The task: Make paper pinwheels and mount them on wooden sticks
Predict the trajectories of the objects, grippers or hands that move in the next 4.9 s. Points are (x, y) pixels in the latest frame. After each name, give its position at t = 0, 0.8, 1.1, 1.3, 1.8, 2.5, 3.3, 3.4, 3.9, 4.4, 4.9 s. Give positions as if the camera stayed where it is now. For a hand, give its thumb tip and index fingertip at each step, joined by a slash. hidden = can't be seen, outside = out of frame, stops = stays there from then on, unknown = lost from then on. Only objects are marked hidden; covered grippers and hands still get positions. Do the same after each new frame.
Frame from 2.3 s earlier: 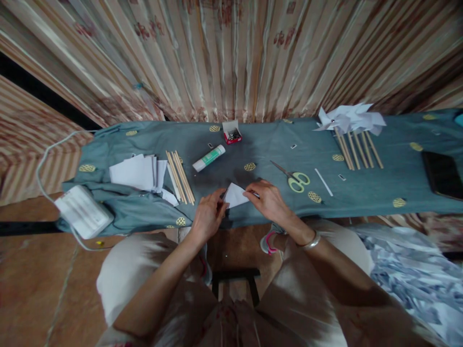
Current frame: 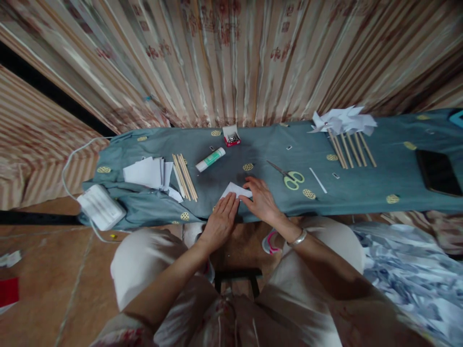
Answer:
white paper square: (234, 191) (229, 193) (228, 194) (228, 197) (232, 183) (243, 160) (247, 160) (247, 160) (228, 146) (222, 141) (221, 141)
green-handled scissors: (287, 176) (287, 176) (287, 176) (287, 176) (287, 176) (284, 174) (278, 155) (277, 155) (259, 162) (237, 186) (237, 185)
left hand: (230, 218)/(238, 200) (215, 229)/(219, 208) (215, 230)/(219, 208) (216, 228)/(218, 208) (226, 188)/(226, 194) (233, 161)/(229, 169) (238, 162)/(233, 168) (240, 160)/(234, 165) (221, 145)/(223, 148) (215, 140)/(220, 146) (216, 141)/(220, 147)
right hand: (240, 195)/(242, 190) (253, 186)/(245, 187) (243, 191)/(239, 185) (242, 195)/(238, 194) (251, 186)/(244, 187) (291, 180)/(289, 176) (264, 157)/(267, 150) (260, 158)/(264, 151) (251, 162)/(247, 165) (229, 192)/(226, 188) (230, 192)/(226, 186)

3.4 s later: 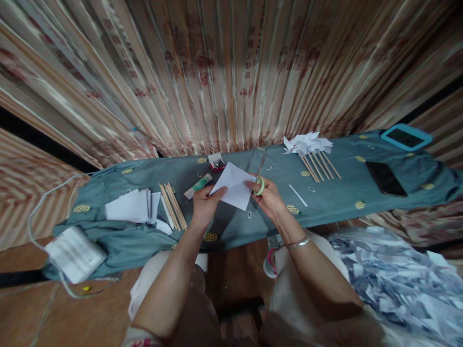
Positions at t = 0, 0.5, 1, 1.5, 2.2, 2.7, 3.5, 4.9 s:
white paper square: (234, 186) (216, 175) (210, 171) (209, 171) (209, 171) (209, 171) (213, 173) (215, 174)
green-handled scissors: (260, 179) (245, 187) (228, 211) (227, 210) stops
left hand: (227, 187)/(223, 192) (209, 174)/(211, 176) (203, 170)/(208, 175) (204, 171)/(208, 176) (204, 172)/(207, 176) (203, 171)/(207, 176) (207, 174)/(211, 176) (209, 176)/(213, 179)
right hand: (245, 184)/(249, 176) (238, 189)/(234, 190) (220, 218)/(217, 213) (221, 218)/(217, 212) (220, 219)/(217, 213) (218, 218)/(217, 214) (218, 217)/(220, 212) (217, 215)/(222, 213)

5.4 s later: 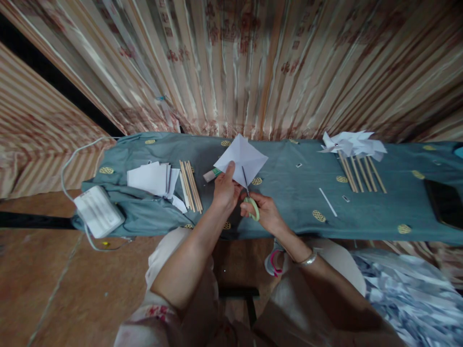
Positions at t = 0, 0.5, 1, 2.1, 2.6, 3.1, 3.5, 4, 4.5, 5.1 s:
white paper square: (241, 160) (230, 154) (251, 182) (248, 172) (231, 161) (238, 163) stops
green-handled scissors: (250, 199) (246, 206) (289, 183) (278, 186) (258, 207) (258, 206) stops
left hand: (234, 161)/(238, 164) (223, 155)/(226, 157) (249, 176)/(245, 180) (247, 171)/(244, 170) (232, 159)/(232, 158) (236, 163)/(236, 160) (237, 165)/(237, 161) (238, 165)/(240, 163) (239, 163)/(237, 160) (240, 165)/(242, 164)
right hand: (238, 204)/(242, 205) (239, 214)/(238, 209) (274, 188)/(274, 182) (267, 186)/(265, 186) (250, 216)/(247, 211) stops

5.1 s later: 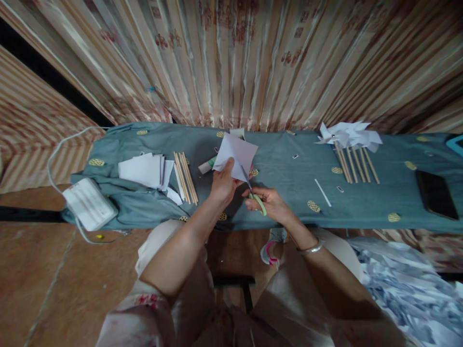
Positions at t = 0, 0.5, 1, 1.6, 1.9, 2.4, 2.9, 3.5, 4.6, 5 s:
white paper square: (236, 156) (238, 157) (240, 157) (240, 157) (241, 157) (241, 157) (240, 157) (239, 157) (262, 182) (268, 174)
green-handled scissors: (252, 194) (253, 193) (253, 192) (253, 193) (253, 193) (253, 192) (253, 191) (253, 193) (288, 165) (298, 162)
left hand: (235, 155)/(238, 155) (237, 156)/(240, 157) (239, 161)/(240, 156) (242, 165)/(242, 162) (242, 165)/(243, 162) (240, 162)/(241, 161) (239, 162)/(240, 159) (238, 161)/(239, 160) (256, 184)/(254, 188) (255, 181)/(254, 186)
right hand: (243, 204)/(244, 199) (244, 203)/(244, 198) (243, 202)/(245, 198) (244, 201)/(245, 197) (244, 201)/(245, 197) (244, 201)/(245, 197) (243, 202)/(246, 199) (242, 203)/(246, 200) (269, 171)/(273, 167) (278, 164)/(284, 162)

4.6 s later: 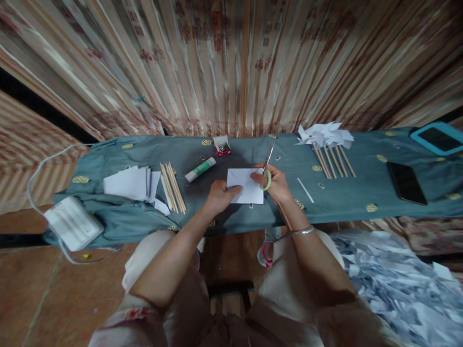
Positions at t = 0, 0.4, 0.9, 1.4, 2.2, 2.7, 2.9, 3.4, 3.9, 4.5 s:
white paper square: (245, 186) (250, 178) (255, 171) (236, 171) (210, 158) (212, 158) (212, 159) (211, 159) (210, 158) (214, 160)
green-handled scissors: (267, 169) (276, 165) (282, 162) (263, 165) (235, 196) stops
left hand: (240, 189)/(239, 192) (239, 186)/(238, 191) (234, 180)/(232, 184) (233, 170)/(235, 172) (201, 157)/(210, 162) (204, 157)/(211, 164) (204, 158)/(210, 165) (203, 157)/(210, 163) (203, 158)/(210, 163) (206, 160)/(212, 165)
right hand: (250, 175)/(255, 171) (258, 169)/(264, 166) (266, 164)/(271, 162) (246, 165)/(252, 165) (227, 203)/(224, 203) (225, 203)/(224, 202) stops

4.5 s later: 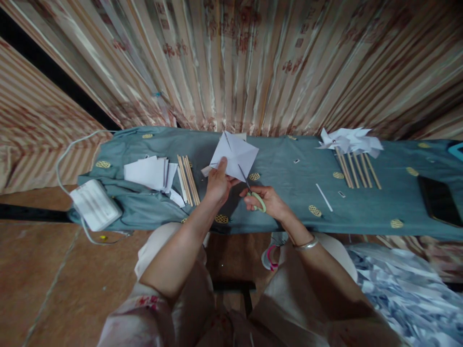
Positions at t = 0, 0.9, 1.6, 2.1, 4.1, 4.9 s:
green-handled scissors: (251, 193) (251, 191) (250, 191) (255, 198) (265, 189) (258, 197)
left hand: (226, 155)/(232, 161) (229, 155)/(234, 163) (227, 156)/(232, 162) (220, 152)/(224, 155) (229, 155)/(233, 153) (232, 158)/(240, 156)
right hand: (242, 200)/(242, 199) (241, 197)/(241, 197) (241, 198)/(242, 197) (246, 205)/(247, 204) (253, 189)/(251, 190) (250, 201)/(248, 206)

